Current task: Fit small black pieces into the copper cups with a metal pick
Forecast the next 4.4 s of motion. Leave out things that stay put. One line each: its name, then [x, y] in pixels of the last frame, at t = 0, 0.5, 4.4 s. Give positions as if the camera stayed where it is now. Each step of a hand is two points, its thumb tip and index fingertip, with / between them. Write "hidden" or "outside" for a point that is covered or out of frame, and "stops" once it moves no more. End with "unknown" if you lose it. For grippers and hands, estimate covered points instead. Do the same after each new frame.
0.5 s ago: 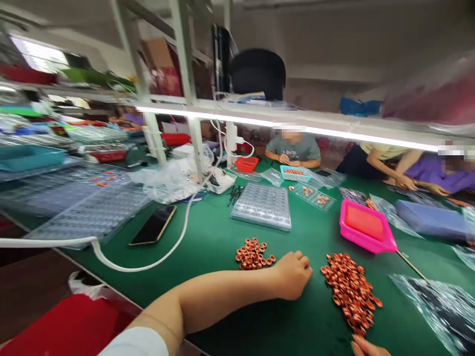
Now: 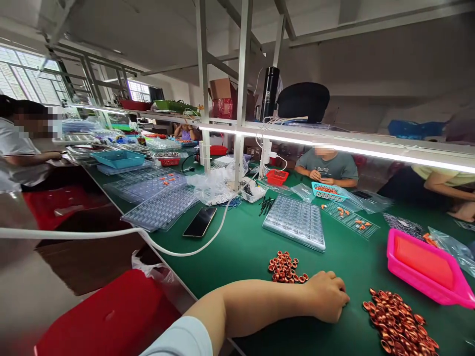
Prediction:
left hand: [343, 310]/[345, 304] [343, 305]/[349, 307] outside

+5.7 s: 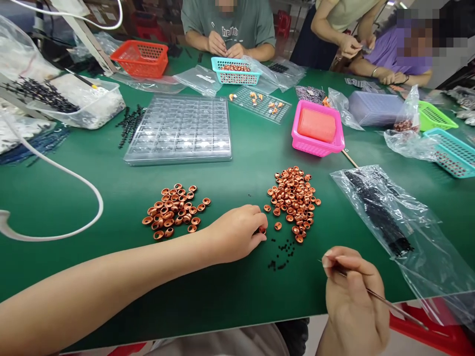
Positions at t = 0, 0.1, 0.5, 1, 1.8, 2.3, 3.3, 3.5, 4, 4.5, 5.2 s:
metal pick: [375, 295] [371, 294] [354, 286] [353, 277] [351, 280] [348, 281] [339, 282] [339, 286] [335, 288] [337, 288] [343, 298]
copper cup: [262, 230] [257, 239] [254, 245] [254, 246] [254, 249] [253, 249] [271, 249] [269, 247] [269, 248] stops
left hand: [262, 235]/[263, 234] [256, 243]/[258, 242] [253, 253]/[256, 247] [245, 248]/[255, 249] [250, 250]/[258, 253] [251, 252]/[256, 253] [268, 254]/[274, 251] [267, 251]/[274, 250] [269, 252]/[273, 251] stops
right hand: [351, 270]/[340, 262] [355, 274]/[336, 266] [377, 287]/[334, 261] [367, 274]/[336, 264] [327, 267]/[334, 264] [324, 268]/[330, 267] [314, 273]/[318, 267] [314, 275]/[319, 273] [310, 276]/[314, 275] [311, 276]/[316, 274] [311, 279]/[318, 278]

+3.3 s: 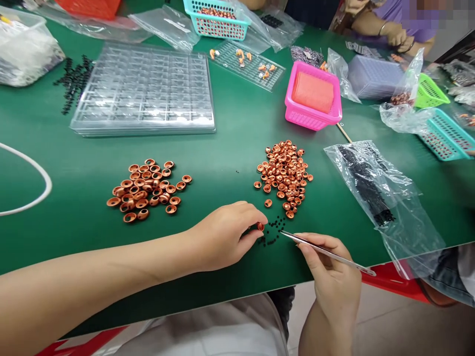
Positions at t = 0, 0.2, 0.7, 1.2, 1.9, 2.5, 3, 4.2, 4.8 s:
metal pick: [328, 253] [328, 257] [324, 259] [326, 258] [332, 268] [311, 262] [309, 267] [307, 270] [313, 263]
copper cup: [260, 226] [259, 224] [258, 224] [260, 225] [260, 227] [260, 228] [260, 228] [260, 229] [260, 236]
left hand: [258, 231]/[264, 228] [257, 228]/[264, 227] [258, 229]/[263, 228] [259, 230]/[264, 228] [260, 232]/[264, 230] [262, 232]/[264, 233] [262, 232]/[264, 233] [262, 233]/[264, 232] [258, 235]/[263, 240]
right hand: [304, 246]/[308, 241] [303, 248]/[309, 246] [300, 249]/[304, 248] [301, 250]/[306, 247] [301, 253]/[308, 252] [283, 249]/[287, 246] [280, 251]/[283, 247] [279, 252]/[280, 249] [283, 252]/[286, 249]

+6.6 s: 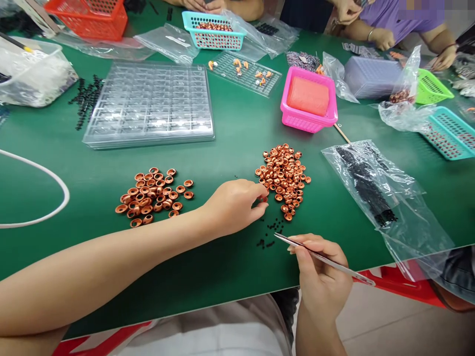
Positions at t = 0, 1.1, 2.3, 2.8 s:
metal pick: [324, 259] [322, 265] [320, 272] [323, 272]
copper cup: [263, 199] [261, 229] stops
left hand: [263, 205]/[264, 202] [258, 232]/[263, 232] stops
right hand: [300, 250]/[307, 250] [296, 254]/[300, 254] [293, 259]/[298, 257] [296, 258]/[300, 259]

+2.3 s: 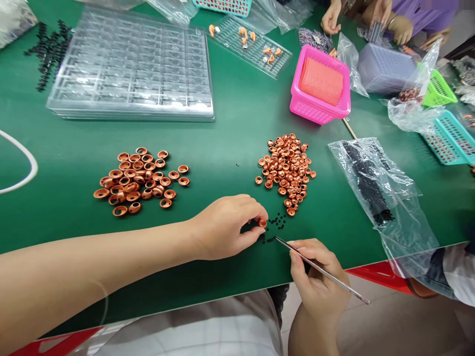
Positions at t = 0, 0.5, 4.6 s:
metal pick: [322, 270] [326, 270] [296, 244]
right hand: [294, 254]/[300, 254] [297, 254]/[303, 256] [281, 245]/[290, 240]

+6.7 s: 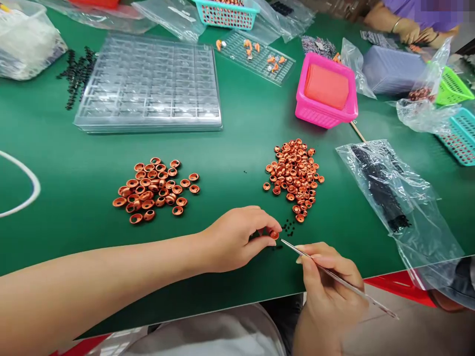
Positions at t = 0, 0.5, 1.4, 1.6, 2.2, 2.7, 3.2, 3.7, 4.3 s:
metal pick: [338, 279] [330, 286] [324, 288] [323, 289] [324, 288] [323, 288] [325, 284] [327, 288] [349, 273]
right hand: [306, 259]/[316, 262] [294, 261]/[300, 262] [290, 261]/[295, 260] [290, 261]/[295, 261] [292, 263]/[298, 264] [290, 264]/[294, 263] [290, 264]/[294, 262] [291, 266]/[296, 265] [319, 255]/[332, 261]

